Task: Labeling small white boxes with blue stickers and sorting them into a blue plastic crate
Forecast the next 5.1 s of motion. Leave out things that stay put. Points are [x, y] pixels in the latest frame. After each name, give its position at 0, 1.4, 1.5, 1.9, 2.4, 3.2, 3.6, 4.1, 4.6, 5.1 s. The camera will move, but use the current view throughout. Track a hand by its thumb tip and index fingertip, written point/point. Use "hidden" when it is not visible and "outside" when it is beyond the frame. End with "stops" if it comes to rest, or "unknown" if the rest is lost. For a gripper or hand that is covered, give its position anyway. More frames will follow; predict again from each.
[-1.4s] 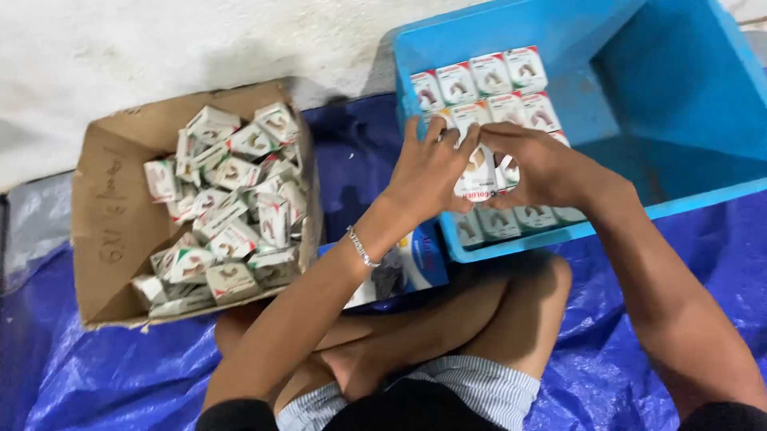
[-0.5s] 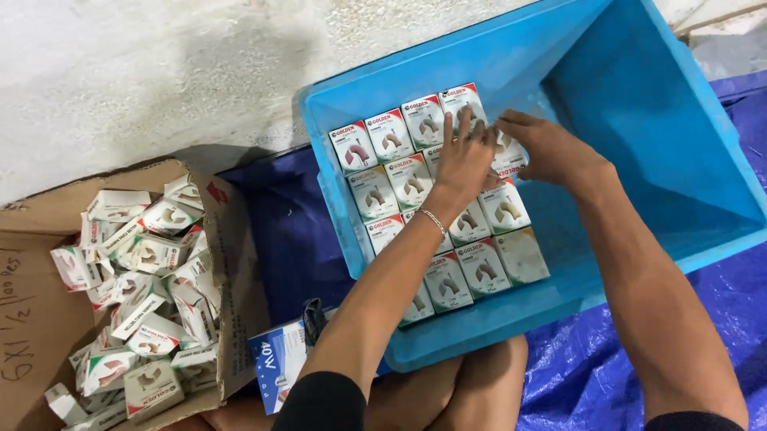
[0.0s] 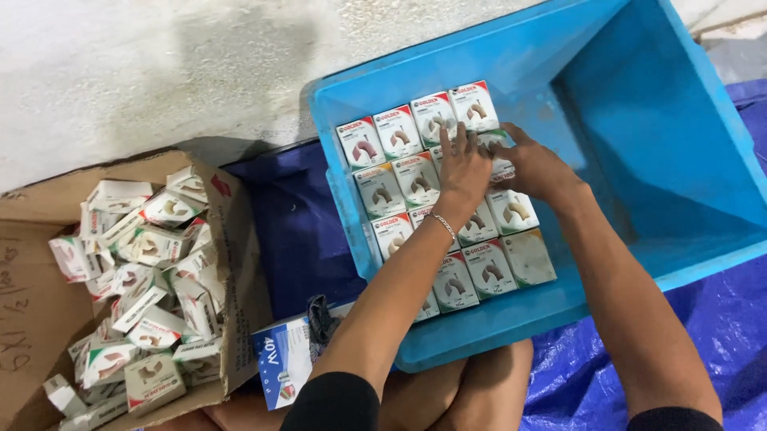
small white Golden box: hidden hidden hidden [201, 302] [201, 340] [303, 351] [304, 373] [284, 373] [301, 376] [298, 376]
dark gray patterned cloth: [321, 321] [321, 321] [321, 321] [321, 321] [321, 321] [349, 344] [329, 347] [304, 352] [317, 328] [316, 350]
left hand: [479, 185]/[478, 158] [202, 309]/[192, 281] [204, 314]/[190, 280] [206, 333]/[178, 290] [219, 349]/[200, 308] [318, 371]/[287, 333] [293, 395]/[284, 337] [294, 402]/[273, 341] [293, 406]/[280, 346] [294, 409]/[281, 347]
right hand: [498, 189]/[487, 152] [181, 327]/[184, 301] [208, 324]/[189, 285] [223, 317]/[204, 281] [197, 391]/[161, 328] [332, 385]/[327, 360] [307, 373]/[299, 352] [281, 400]/[275, 375] [298, 368]/[294, 343] [310, 386]/[282, 382]

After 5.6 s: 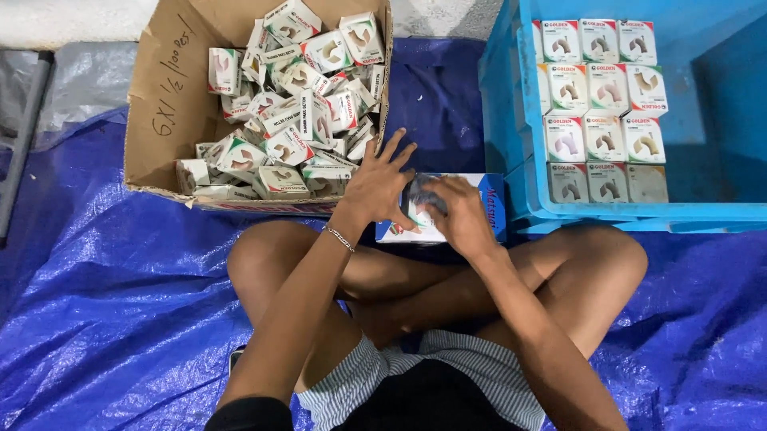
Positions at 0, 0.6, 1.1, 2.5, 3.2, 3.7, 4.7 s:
dark gray patterned cloth: [427, 196] [426, 191] [438, 187] [430, 191] [428, 194] [445, 185] [439, 220]
right hand: [421, 208]/[417, 188] [421, 203]/[424, 182] [435, 194]/[434, 174] [426, 198]/[426, 178] [423, 204]/[425, 185] [435, 187]/[441, 171] [431, 235]/[430, 215]

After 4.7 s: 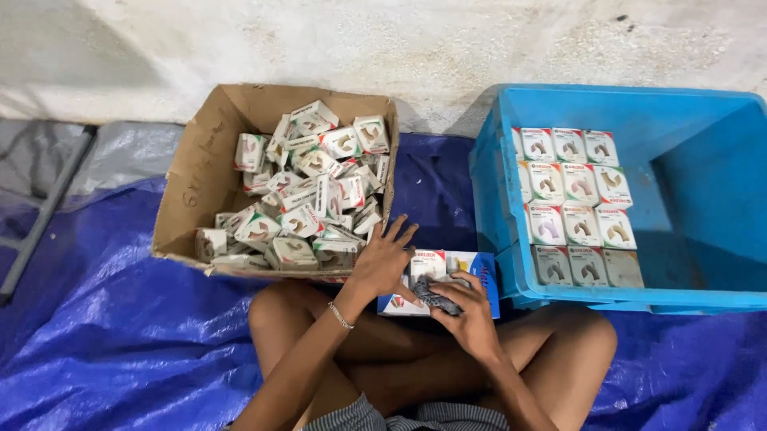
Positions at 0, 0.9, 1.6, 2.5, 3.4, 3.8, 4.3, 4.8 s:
dark gray patterned cloth: [439, 295] [453, 264] [456, 269] [465, 269] [465, 265] [457, 296] [471, 267] [451, 307]
left hand: [416, 305]/[412, 251] [415, 303]/[413, 250] [419, 304]/[414, 251] [429, 301]/[408, 256] [423, 291]/[424, 258] [425, 289]/[422, 257] [419, 295]/[438, 252] [421, 294]/[433, 253]
right hand: [431, 308]/[430, 290] [445, 268]/[448, 253] [448, 264]/[450, 269] [453, 269]/[469, 259] [455, 261]/[468, 259] [451, 291]/[468, 284] [461, 260]/[473, 256] [441, 303]/[457, 297]

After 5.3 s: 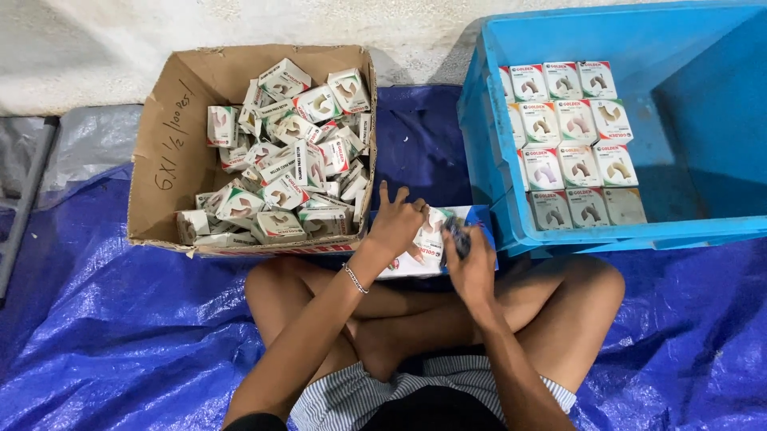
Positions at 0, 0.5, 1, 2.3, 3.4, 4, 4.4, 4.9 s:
dark gray patterned cloth: [457, 237] [449, 216] [453, 236] [457, 229] [439, 228] [436, 232] [437, 252] [423, 258]
left hand: [414, 253]/[424, 210] [419, 259]/[436, 185] [415, 259]/[433, 189] [429, 196]/[411, 227] [409, 268]/[411, 211] stops
right hand: [446, 234]/[458, 234] [439, 221]/[451, 200] [445, 248]/[440, 228] [436, 226]/[456, 224] [434, 230]/[428, 212] [437, 231]/[433, 213] [433, 264]/[424, 247] [425, 255]/[417, 240]

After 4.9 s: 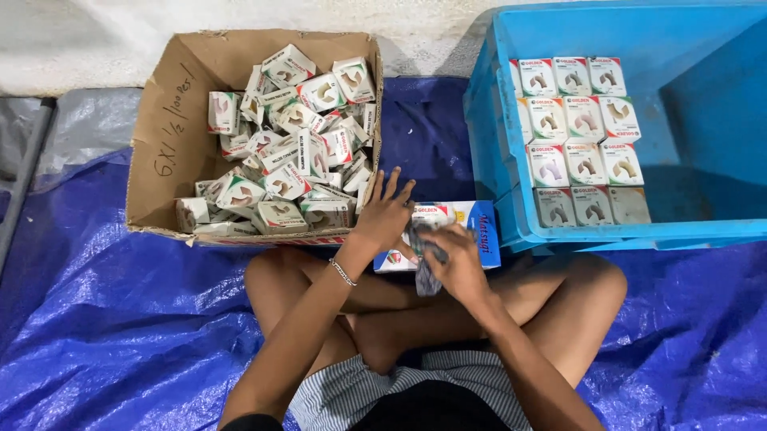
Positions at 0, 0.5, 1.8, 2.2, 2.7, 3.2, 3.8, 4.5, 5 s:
small white Golden box: [429, 224] [427, 226] [432, 230] [424, 211] [481, 196] [572, 154] [557, 160] hidden hidden
dark gray patterned cloth: [425, 253] [426, 239] [464, 233] [459, 242] stops
left hand: [413, 261]/[410, 206] [416, 258]/[412, 205] [421, 261]/[416, 203] [418, 246]/[404, 183] [469, 231]/[459, 164] [553, 183]/[552, 116] [530, 157]/[531, 156] [530, 159]/[524, 169] [537, 142]/[521, 147]
right hand: [428, 250]/[420, 235] [424, 232]/[418, 216] [460, 224]/[461, 213] [431, 239]/[439, 204] [490, 237]/[492, 157] [589, 186]/[591, 117] [548, 178]/[553, 155] [541, 174]/[536, 161] [535, 150]/[542, 149]

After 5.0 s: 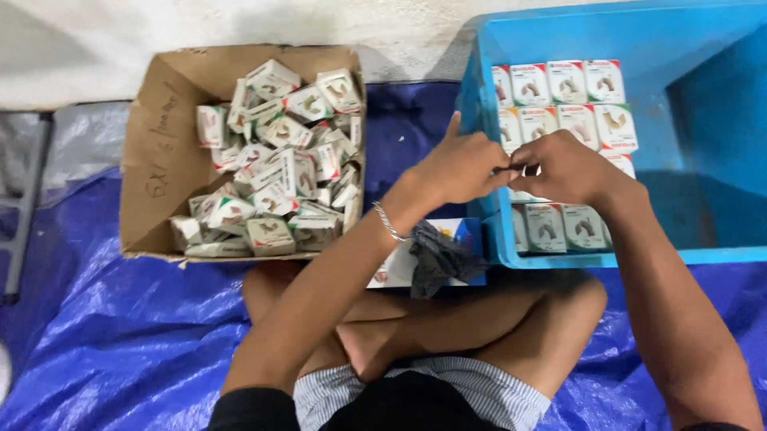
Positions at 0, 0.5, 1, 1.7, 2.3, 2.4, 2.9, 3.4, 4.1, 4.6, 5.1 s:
small white Golden box: hidden hidden hidden [321, 206] [391, 258] [394, 257] stops
dark gray patterned cloth: [440, 257] [440, 257] [440, 257] [440, 257] [440, 257] [440, 257] [431, 262] [443, 240] [399, 261] [398, 249] [406, 241]
left hand: [512, 176]/[498, 177] [343, 205]/[344, 201] [298, 232]/[297, 228] [310, 208]/[306, 195] [384, 263]/[368, 242] [381, 267]/[377, 228] [377, 279]/[391, 218] [387, 282]/[387, 226] stops
right hand: [510, 184]/[518, 182] [340, 206]/[342, 202] [331, 226]/[336, 229] [302, 180]/[304, 152] [378, 236]/[381, 212] [378, 240]/[378, 210] [414, 295]/[411, 227] [433, 241]/[427, 222] [385, 277]/[378, 264] [396, 260]/[384, 243] [401, 257]/[391, 238]

